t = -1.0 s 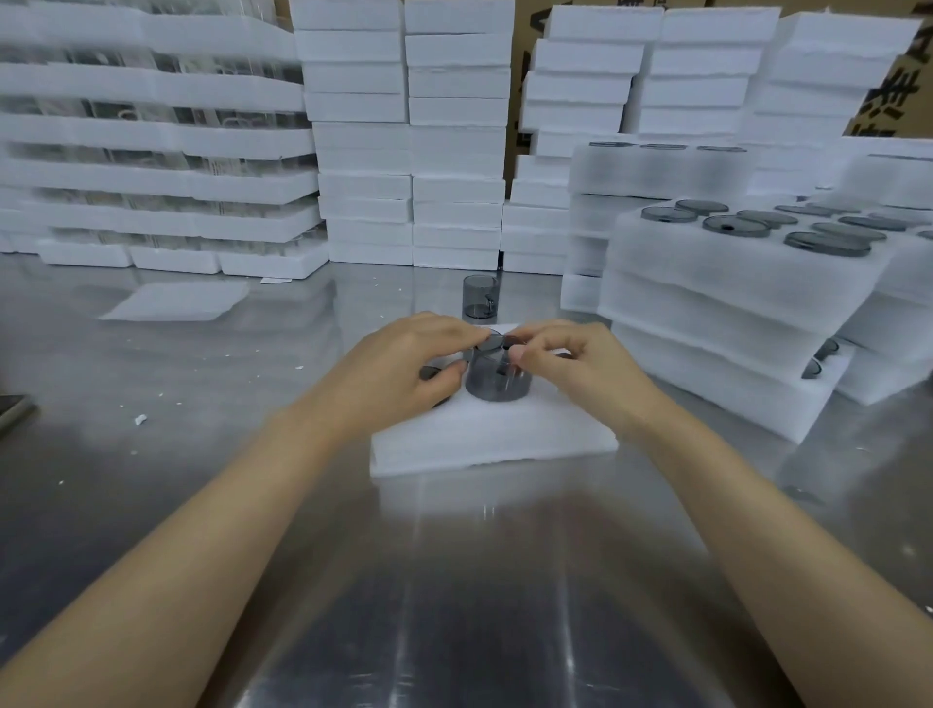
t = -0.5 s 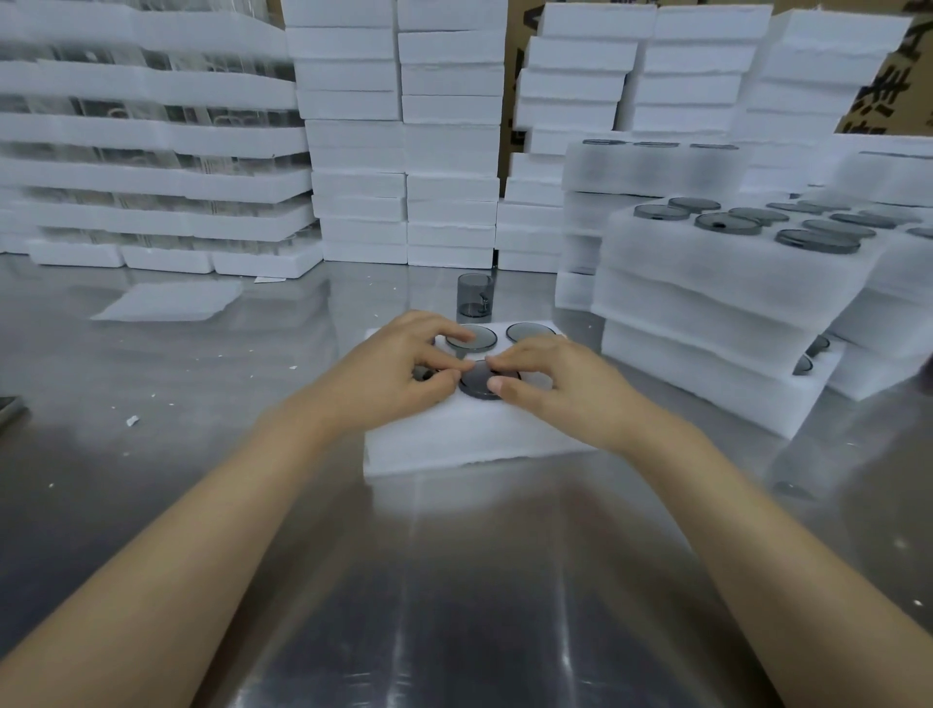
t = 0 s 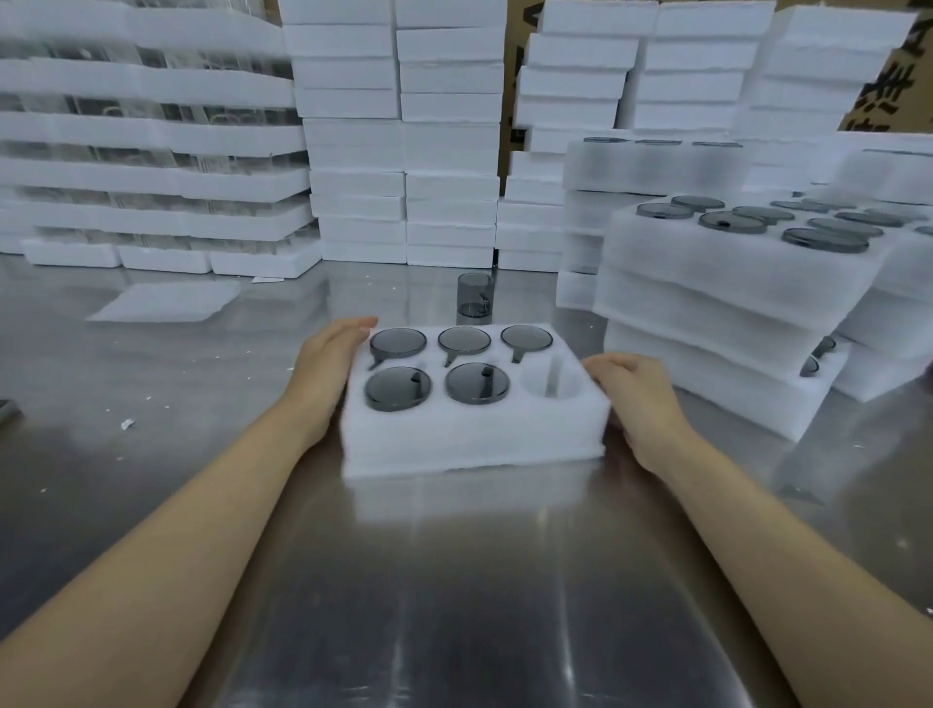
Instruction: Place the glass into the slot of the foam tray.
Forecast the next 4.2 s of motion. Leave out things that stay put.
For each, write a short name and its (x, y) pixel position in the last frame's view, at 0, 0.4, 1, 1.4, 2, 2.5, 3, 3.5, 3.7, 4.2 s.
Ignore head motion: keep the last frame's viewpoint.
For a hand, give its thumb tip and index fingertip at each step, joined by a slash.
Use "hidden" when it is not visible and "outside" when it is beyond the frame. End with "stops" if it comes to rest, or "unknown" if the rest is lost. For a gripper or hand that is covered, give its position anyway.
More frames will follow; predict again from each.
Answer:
white foam tray: (474, 397) (419, 403) (424, 395) (463, 434) stops
smoky gray glass cup: (477, 384) (418, 383) (416, 359) (464, 406) stops
smoky gray glass cup: (475, 296) (475, 296) (513, 282) (599, 317) (511, 338) (490, 326) (491, 316) (559, 346) (536, 366) (536, 377)
left hand: (363, 329)/(378, 320) (341, 315)/(358, 318) (337, 321)/(360, 310) (333, 357)/(361, 318) (491, 382)/(488, 267) (491, 380)/(482, 288) (495, 370)/(482, 258) (500, 377)/(515, 321) (501, 363)/(510, 333) (496, 358)/(506, 346)
right hand: (587, 378)/(569, 383) (526, 333)/(515, 325) (513, 294)/(526, 294) (596, 335)/(594, 333) (520, 377)/(530, 372) (509, 358)/(538, 336) (504, 345)/(500, 299) (538, 328)/(553, 294) (502, 368)/(525, 314) (507, 365)/(529, 329)

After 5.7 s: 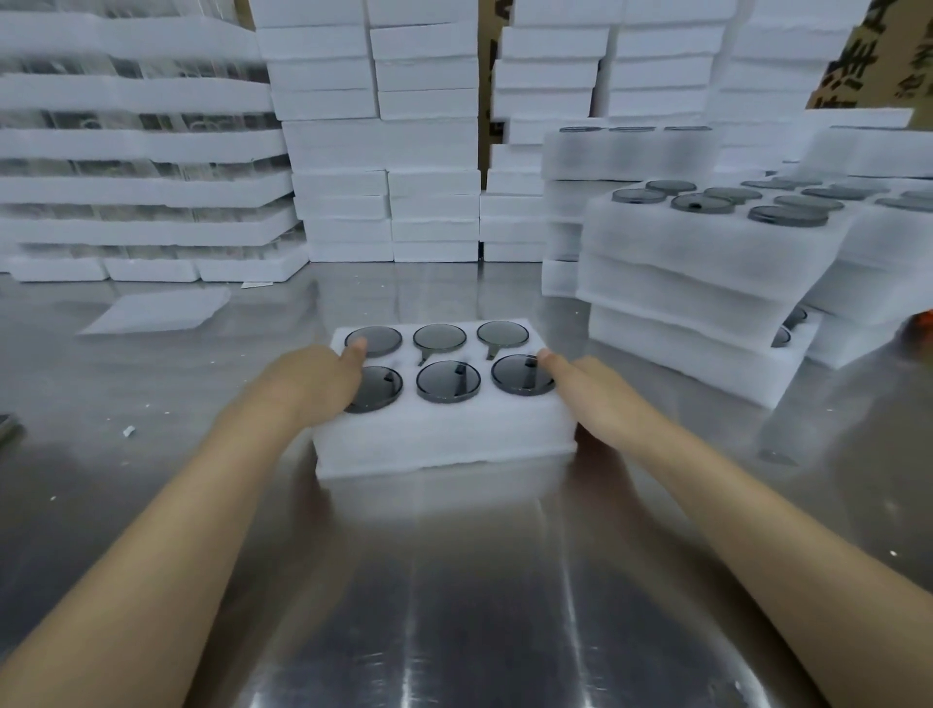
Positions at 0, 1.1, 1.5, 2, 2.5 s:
white foam tray: (446, 397) (505, 318) (504, 316) (511, 327) (481, 340)
smoky gray glass cup: (448, 381) (505, 358) (506, 360) (513, 336) (481, 333)
smoky gray glass cup: (522, 375) (573, 359) (575, 357) (577, 334) (544, 333)
left hand: (357, 336)/(330, 400) (423, 338)/(414, 287) (486, 368)/(366, 275) (465, 362)/(435, 305) (444, 368)/(413, 315)
right hand: (538, 347)/(564, 393) (553, 324)/(578, 298) (538, 340)/(592, 282) (597, 326)/(580, 332) (562, 330)/(555, 308)

